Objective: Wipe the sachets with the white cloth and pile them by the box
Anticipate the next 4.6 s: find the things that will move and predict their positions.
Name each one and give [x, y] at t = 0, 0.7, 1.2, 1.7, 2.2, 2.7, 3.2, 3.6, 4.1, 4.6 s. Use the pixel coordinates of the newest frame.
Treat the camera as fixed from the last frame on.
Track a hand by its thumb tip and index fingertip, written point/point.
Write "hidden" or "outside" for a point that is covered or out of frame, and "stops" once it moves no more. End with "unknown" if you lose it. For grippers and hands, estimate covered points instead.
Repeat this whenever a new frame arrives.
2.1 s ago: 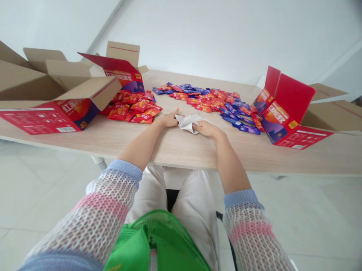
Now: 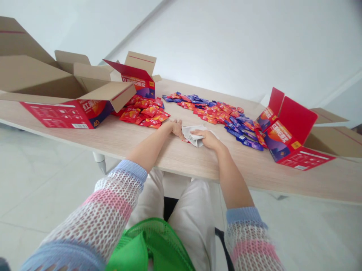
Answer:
white cloth: [192, 135] [199, 131] [193, 135] [193, 136] [205, 124] [196, 131] [197, 134] [204, 133] [205, 125] hidden
red sachet: [187, 140] [188, 136] [188, 132] [187, 128] [190, 136] [190, 138] [187, 135] [190, 135] [192, 136] [192, 142]
right hand: [201, 140]/[189, 135] [204, 134]/[198, 124] [194, 148]/[187, 135] [195, 145]/[190, 140] [207, 128]/[207, 122] [193, 134]/[189, 129] [197, 127]/[192, 131] [208, 123]/[203, 128] [211, 123]/[208, 122] unknown

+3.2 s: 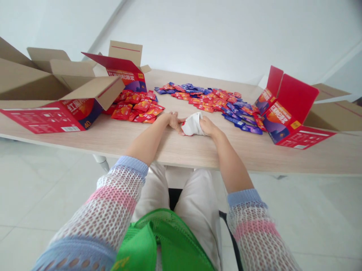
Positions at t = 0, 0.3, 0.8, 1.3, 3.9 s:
white cloth: [193, 125] [200, 122] [201, 114] hidden [199, 123]
red sachet: [183, 126] [186, 127] [189, 127] [189, 133] [187, 128]
right hand: [192, 117]/[187, 122] [203, 112]/[199, 118] [207, 112]/[204, 111] unknown

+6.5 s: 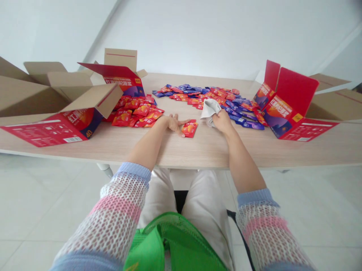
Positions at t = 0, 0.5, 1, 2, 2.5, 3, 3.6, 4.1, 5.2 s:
white cloth: [210, 110] [190, 128] [190, 128] [201, 113] [192, 124] [208, 120] [190, 128] [193, 130] [186, 130]
right hand: [210, 113]/[206, 108] [188, 137]/[184, 128] [186, 135]/[184, 129] [200, 114]/[199, 114] [190, 127]/[192, 129] [204, 121]/[205, 122] [190, 135]/[188, 133] [192, 135]/[190, 132] [184, 135]/[185, 131]

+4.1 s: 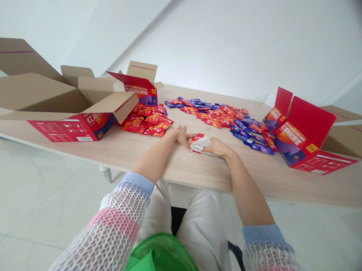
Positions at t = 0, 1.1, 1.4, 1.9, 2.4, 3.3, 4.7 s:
white cloth: [201, 145] [194, 144] [198, 139] [215, 131] [197, 142] [214, 134] [200, 134]
red sachet: [196, 140] [194, 145] [194, 146] [197, 143] [196, 147] [204, 142] [197, 143]
left hand: [188, 152]/[196, 132] [188, 154]/[197, 133] [186, 153]/[195, 132] [188, 153]/[196, 133] [187, 154]/[195, 132] [207, 150]/[198, 136] [192, 147]/[197, 138]
right hand: [200, 150]/[198, 146] [193, 148]/[193, 144] [198, 143]/[199, 139] [211, 133]/[210, 129] [196, 147]/[193, 144] [211, 136]/[214, 134] [201, 138]/[201, 132]

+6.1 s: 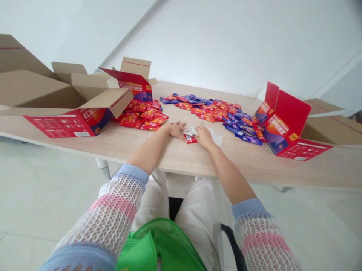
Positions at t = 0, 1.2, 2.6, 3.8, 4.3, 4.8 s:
white cloth: [193, 132] [213, 130] [213, 131] hidden [208, 128] [196, 136]
red sachet: [191, 139] [198, 137] [200, 138] [195, 139] [197, 137] [194, 143]
left hand: [185, 143]/[190, 132] [185, 142]/[191, 130] [190, 145]/[194, 138] [189, 142]/[188, 138] [190, 143]/[188, 138] [188, 144]/[192, 136]
right hand: [193, 135]/[193, 132] [209, 133]/[210, 130] [210, 134]/[211, 132] unknown

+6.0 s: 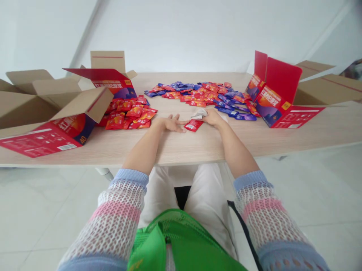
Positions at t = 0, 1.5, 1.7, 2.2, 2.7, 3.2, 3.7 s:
white cloth: [200, 114] [190, 127] [193, 127] [203, 116] [195, 118] [192, 127] [200, 114]
right hand: [196, 121]/[197, 118] [192, 131]/[192, 130] [194, 134]/[191, 131] [198, 120]/[201, 117] [194, 122]/[192, 120] [195, 133]/[192, 131] [197, 119]/[199, 117]

